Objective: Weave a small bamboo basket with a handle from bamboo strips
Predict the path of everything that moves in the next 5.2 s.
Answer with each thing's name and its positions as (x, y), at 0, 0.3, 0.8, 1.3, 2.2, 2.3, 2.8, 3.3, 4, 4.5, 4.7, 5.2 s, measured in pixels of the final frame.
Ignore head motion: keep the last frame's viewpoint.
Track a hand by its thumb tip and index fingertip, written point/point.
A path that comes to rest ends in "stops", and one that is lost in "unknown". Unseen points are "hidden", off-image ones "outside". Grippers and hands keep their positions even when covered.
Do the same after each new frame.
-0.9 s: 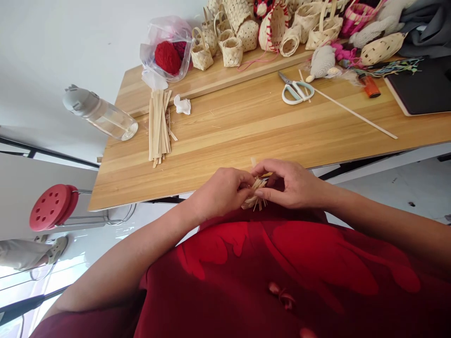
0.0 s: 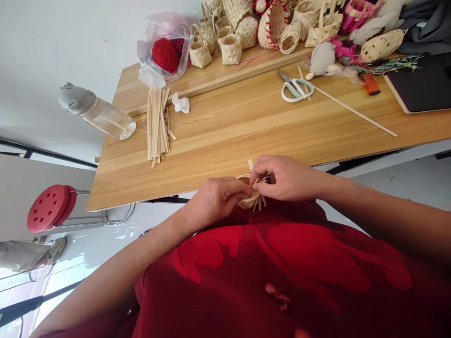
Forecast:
left hand: (245, 193)/(251, 198) (244, 193)/(252, 199) (252, 201)/(253, 199) (247, 198)/(249, 203) (243, 199)/(244, 199) (242, 197)/(244, 198) (242, 195)/(243, 197) (244, 196)/(247, 192) (246, 189)/(239, 194) (245, 190)/(243, 192) (243, 189)/(242, 193) (243, 193)/(246, 192)
right hand: (259, 187)/(254, 191) (255, 184)/(254, 188) (255, 183)/(257, 187) (259, 189)/(259, 193) (251, 200)/(250, 201) (250, 199)/(249, 200) (250, 200)/(249, 199) (250, 199)/(248, 197) (249, 194)/(249, 193) (247, 187)/(249, 192) (248, 188)/(246, 191) (249, 184)/(250, 189)

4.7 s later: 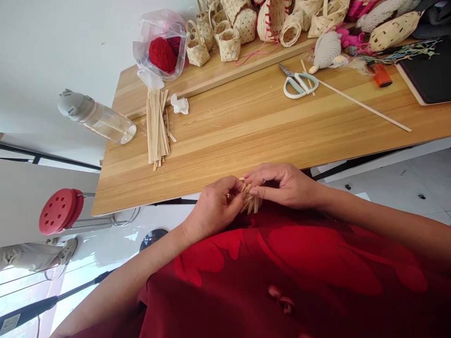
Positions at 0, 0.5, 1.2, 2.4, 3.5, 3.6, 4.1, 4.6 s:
left hand: (246, 193)/(245, 196) (246, 198)/(249, 196) (246, 199)/(252, 197) (251, 199)/(253, 203) (250, 197)/(247, 200) (250, 198)/(245, 198) (251, 201)/(248, 206) (244, 199)/(242, 203)

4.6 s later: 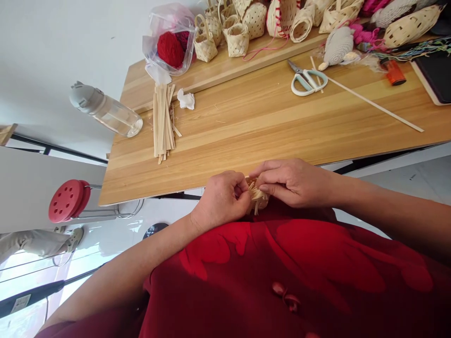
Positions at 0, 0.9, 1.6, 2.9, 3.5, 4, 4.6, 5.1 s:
left hand: (247, 194)/(244, 198) (247, 198)/(247, 198) (250, 197)/(247, 197) (247, 199)/(251, 198) (260, 202)/(255, 199) (259, 203)/(260, 202) (257, 197)/(258, 197) (256, 200)/(265, 199)
right hand: (261, 189)/(258, 197) (258, 188)/(254, 195) (257, 190)/(256, 196) (261, 197)/(258, 203) (266, 198)/(263, 202) (269, 191)/(263, 192) (264, 188)/(265, 191) (262, 183)/(265, 189)

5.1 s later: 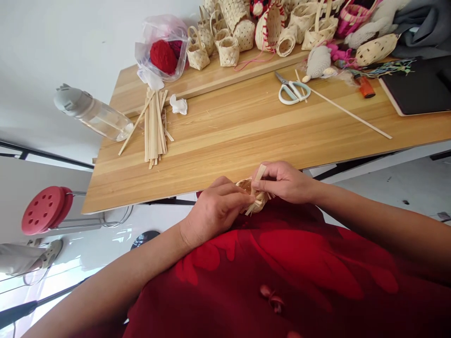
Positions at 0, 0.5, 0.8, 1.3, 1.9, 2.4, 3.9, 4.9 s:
left hand: (246, 203)/(255, 202) (248, 200)/(254, 206) (251, 197)/(255, 205) (249, 199)/(255, 207) (246, 195)/(250, 196) (247, 192)/(248, 193) (252, 199)/(249, 204) (253, 206)/(254, 204)
right hand: (252, 186)/(256, 192) (252, 190)/(255, 196) (250, 188)/(255, 192) (249, 188)/(253, 193) (250, 183)/(256, 189) (247, 176)/(250, 185) (251, 177)/(251, 187) (264, 195)/(268, 207)

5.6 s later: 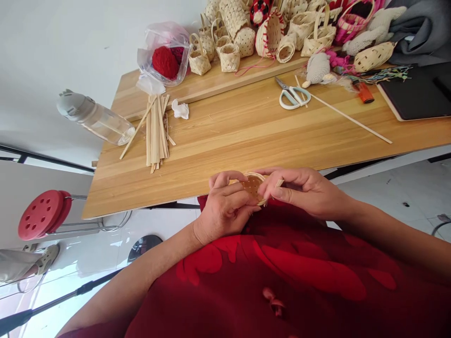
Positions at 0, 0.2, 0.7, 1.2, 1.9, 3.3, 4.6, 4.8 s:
small unfinished woven bamboo basket: (253, 189) (246, 177) (246, 176) (247, 186) (244, 190) (242, 155) (243, 146) (244, 147)
left hand: (260, 203)/(254, 207) (254, 193)/(248, 197) (257, 192)/(250, 195) (241, 179)/(240, 166) (235, 177)/(240, 178) (235, 146)/(240, 139) (242, 152)/(244, 156) (242, 151)/(247, 154)
right hand: (268, 192)/(268, 201) (265, 188)/(260, 180) (258, 187)/(253, 190) (260, 194)/(259, 198) (254, 195)/(254, 198) (252, 156)/(253, 157) (242, 148)/(244, 147) (244, 147)/(246, 146)

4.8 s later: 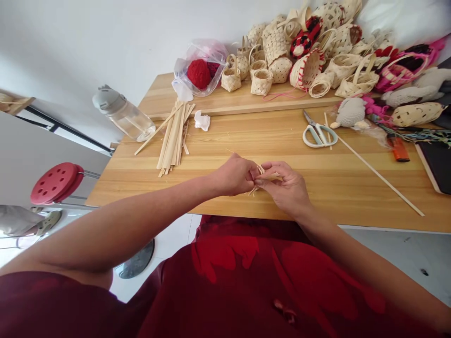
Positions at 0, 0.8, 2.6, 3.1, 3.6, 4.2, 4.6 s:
left hand: (252, 182)/(257, 186) (259, 192)/(257, 191) (259, 180)/(254, 188) stops
right hand: (255, 179)/(258, 178) (267, 191)/(266, 191) unknown

